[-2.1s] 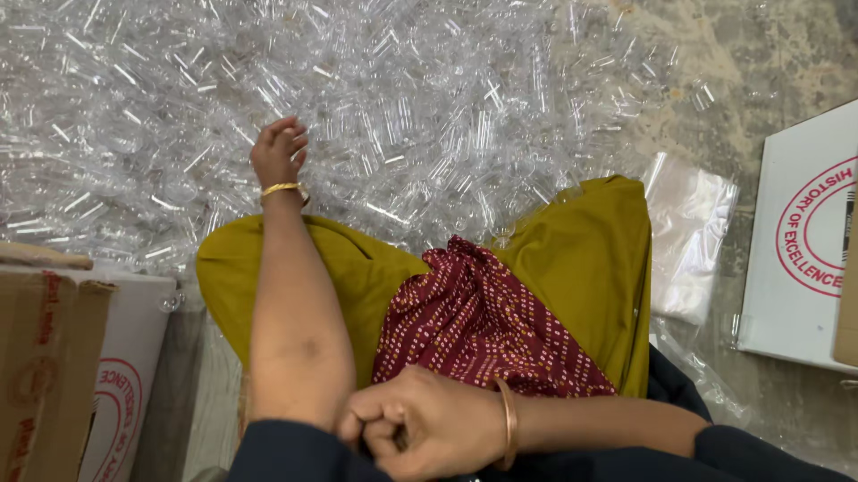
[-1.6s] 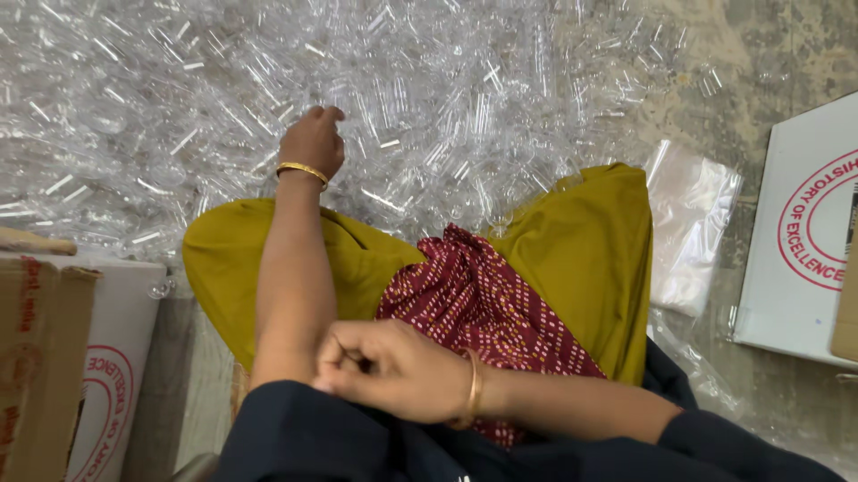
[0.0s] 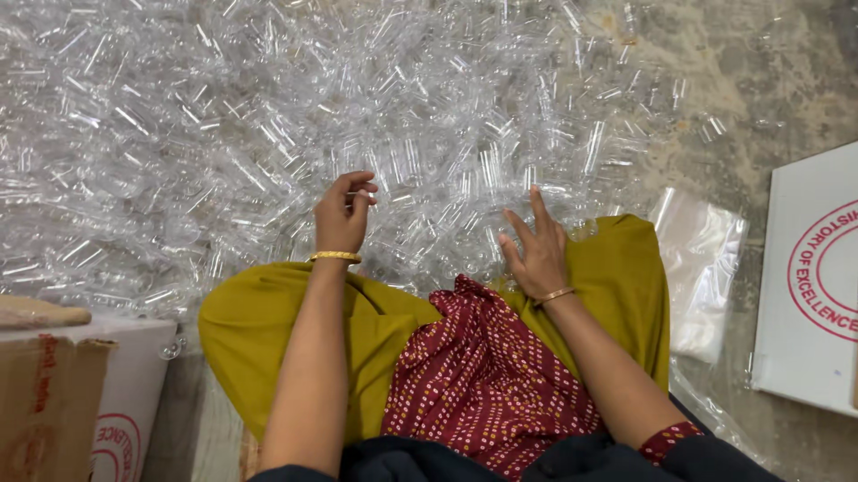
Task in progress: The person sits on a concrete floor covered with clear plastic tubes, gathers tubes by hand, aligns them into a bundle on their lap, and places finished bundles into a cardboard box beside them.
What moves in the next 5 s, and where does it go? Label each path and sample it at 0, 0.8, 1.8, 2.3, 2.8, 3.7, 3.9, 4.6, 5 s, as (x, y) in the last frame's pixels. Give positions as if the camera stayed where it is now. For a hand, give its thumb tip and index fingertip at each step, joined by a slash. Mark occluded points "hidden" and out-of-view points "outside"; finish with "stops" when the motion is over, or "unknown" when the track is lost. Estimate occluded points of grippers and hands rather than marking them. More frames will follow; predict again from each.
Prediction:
clear plastic bag: (698, 272) (698, 272) (780, 267) (522, 263) (494, 342) (441, 217) (442, 223) (456, 255) (448, 235)
left hand: (361, 194)/(368, 177) (354, 198)/(363, 185) (472, 237)/(486, 227) (445, 264)/(464, 230) (421, 275)/(441, 253) (298, 336)/(309, 330) (247, 355)/(253, 356) (479, 238)/(462, 207) (398, 241)/(423, 198)
right hand: (502, 239)/(507, 212) (543, 230)/(545, 214) (829, 302)/(847, 300) (549, 271)/(554, 255) (506, 247)/(509, 257) (515, 170)/(518, 186) (508, 186)/(502, 186) (490, 222)/(496, 226) (472, 221)/(498, 213)

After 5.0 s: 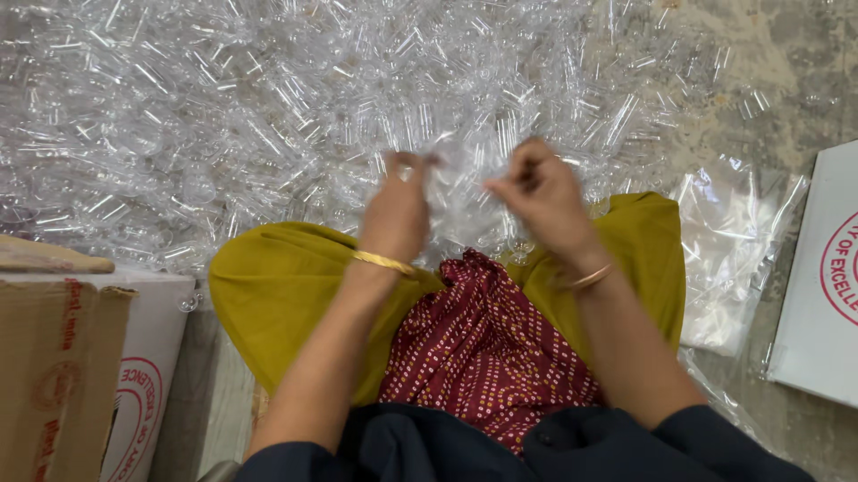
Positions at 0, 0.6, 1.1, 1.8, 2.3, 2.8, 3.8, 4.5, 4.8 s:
clear plastic bag: (463, 194) (461, 143) (527, 135) (621, 307) (520, 312) (476, 347) (449, 340) stops
bundle of clear plastic tubes: hidden hidden hidden hidden hidden hidden (428, 205) (462, 231) (439, 233)
left hand: (414, 200)/(440, 158) (592, 244)/(670, 165) (617, 291)/(657, 235) (499, 49)/(467, 22) (438, 77)/(424, 20) (374, 155)/(363, 116) (421, 196)/(422, 166) (457, 226)/(470, 203) (424, 197)/(448, 187)
right hand: (488, 182)/(515, 176) (488, 125)/(469, 88) (469, 56)/(469, 20) (447, 120)/(477, 90) (401, 309)/(362, 291) (606, 282)/(574, 293) (477, 232)/(474, 202) (490, 213)/(486, 217) (504, 156)/(503, 150)

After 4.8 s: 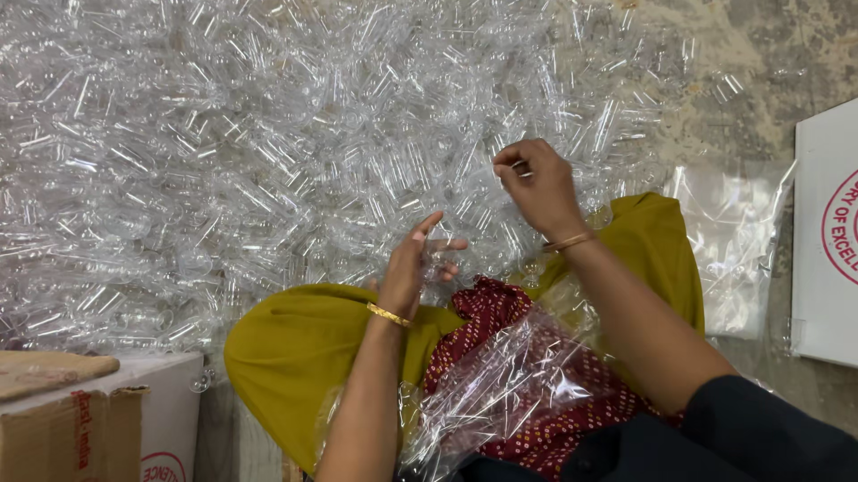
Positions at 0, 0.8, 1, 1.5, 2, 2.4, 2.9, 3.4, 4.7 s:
bundle of clear plastic tubes: (440, 258) (453, 266) (459, 260) (450, 260) (450, 261) (435, 249) (478, 222) (392, 191) (413, 169)
left hand: (420, 226)/(440, 211) (436, 238)/(446, 220) (438, 239)/(456, 216) (423, 232)/(452, 212) (427, 233)/(454, 210) (419, 244)/(411, 186) (468, 270)/(459, 215) (365, 249)/(352, 198) (370, 242)/(361, 194)
right hand: (492, 174)/(490, 167) (488, 203)/(485, 204) (476, 216)/(475, 224) (493, 227)/(477, 221) (490, 240)/(478, 226) (520, 200)/(512, 172) (513, 170)/(519, 127) (435, 189)/(427, 153) (492, 103)/(473, 110)

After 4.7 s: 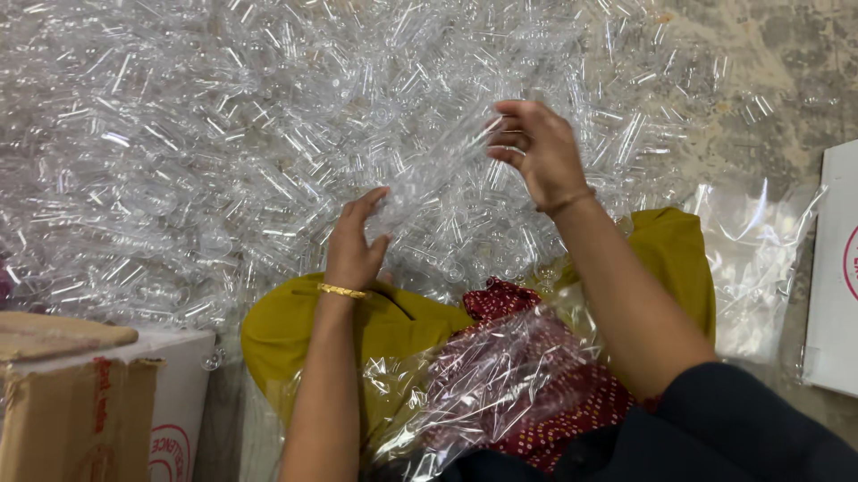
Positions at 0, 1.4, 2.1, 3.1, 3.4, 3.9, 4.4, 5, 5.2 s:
clear plastic bag: (469, 388) (469, 388) (469, 388) (394, 343) (432, 195) (438, 185) (449, 179) (495, 151) (540, 161)
bundle of clear plastic tubes: (436, 167) (513, 143) (522, 142) (539, 141) (606, 130) (705, 151) (647, 178) (545, 213) (512, 174)
left hand: (387, 237)/(383, 188) (509, 204)/(505, 167) (504, 204)/(510, 170) (423, 219)/(454, 217) (471, 138)/(491, 135) (502, 209)/(490, 217) (508, 180)/(519, 178) (631, 214)/(668, 168) (689, 270)/(692, 256)
right hand: (520, 108)/(501, 113) (519, 285)/(524, 234) (528, 288)/(533, 236) (540, 271)/(551, 223) (590, 265)/(606, 218) (673, 269)/(698, 230) (668, 275)/(690, 233) (620, 281)/(613, 253) (593, 299)/(586, 256)

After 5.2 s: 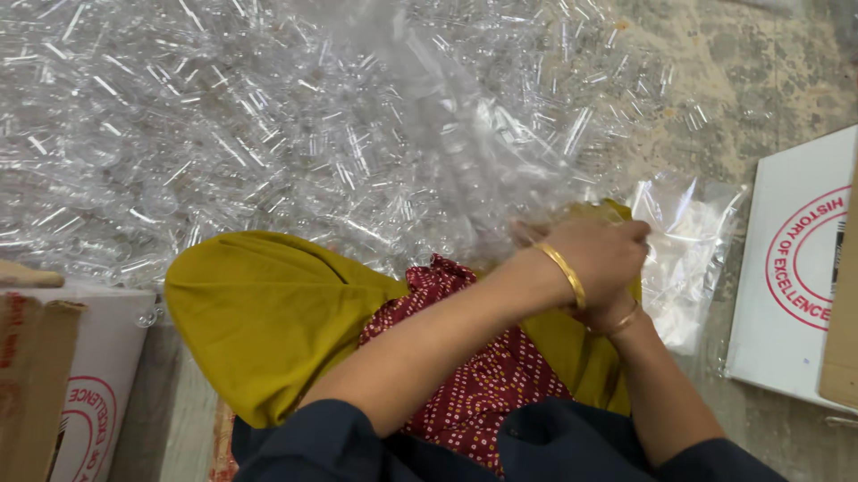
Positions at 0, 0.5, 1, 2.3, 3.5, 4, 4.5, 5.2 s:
clear plastic bag: (489, 147) (477, 173) (496, 160) (558, 316) (491, 256) stops
bundle of clear plastic tubes: (476, 167) (467, 197) (434, 181) (421, 292) stops
bundle of clear plastic tubes: hidden hidden hidden hidden (383, 171) (397, 186) (408, 195) (398, 173)
left hand: (627, 264)/(632, 251) (557, 288)/(569, 266) (621, 259)/(657, 220) (351, 169)/(357, 155) (391, 167)/(379, 133) (396, 165)/(405, 142) (383, 163)/(406, 149) (382, 165)/(383, 134)
right hand: (545, 293)/(540, 250) (486, 311)/(497, 288) (550, 202)/(511, 172) (706, 302)/(710, 300) (484, 96)/(482, 91) (441, 135)/(446, 128) (460, 136)/(455, 140) (391, 213)/(413, 163)

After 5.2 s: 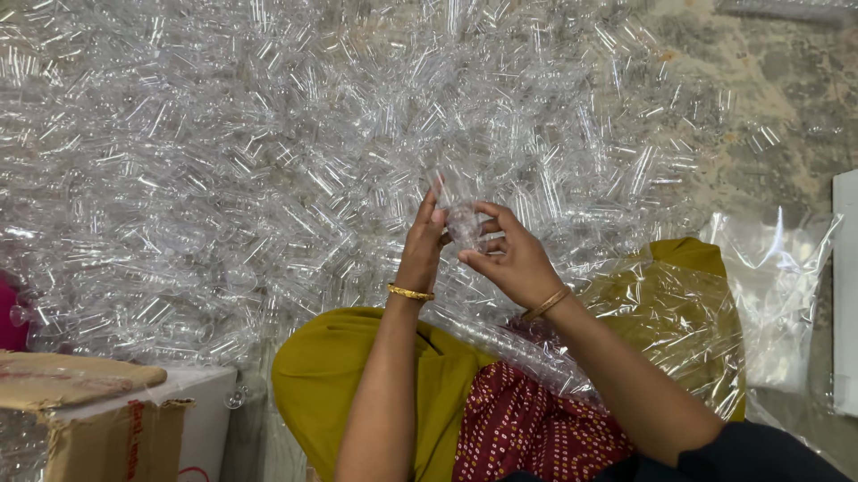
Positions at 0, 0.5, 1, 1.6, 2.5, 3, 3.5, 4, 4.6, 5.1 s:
bundle of clear plastic tubes: (459, 218) (462, 225) (491, 245) (464, 223) (418, 249) (443, 234) (453, 230) (459, 230) (504, 232) (495, 203)
left hand: (443, 213)/(437, 180) (443, 215)/(419, 173) (487, 263)/(471, 192) (453, 232)/(418, 172) (408, 236)/(403, 192) (445, 227)/(432, 194) (462, 238)/(455, 198) (460, 230)/(454, 193) (489, 267)/(485, 219) (459, 243)/(445, 203)
right hand: (458, 260)/(473, 207) (484, 277)/(482, 224) (494, 219)/(494, 191) (506, 277)/(503, 256) (562, 231)/(559, 203) (470, 258)/(466, 254) (477, 257)/(473, 263) (499, 259)/(499, 270) (540, 199)/(525, 202) (545, 212)/(554, 161)

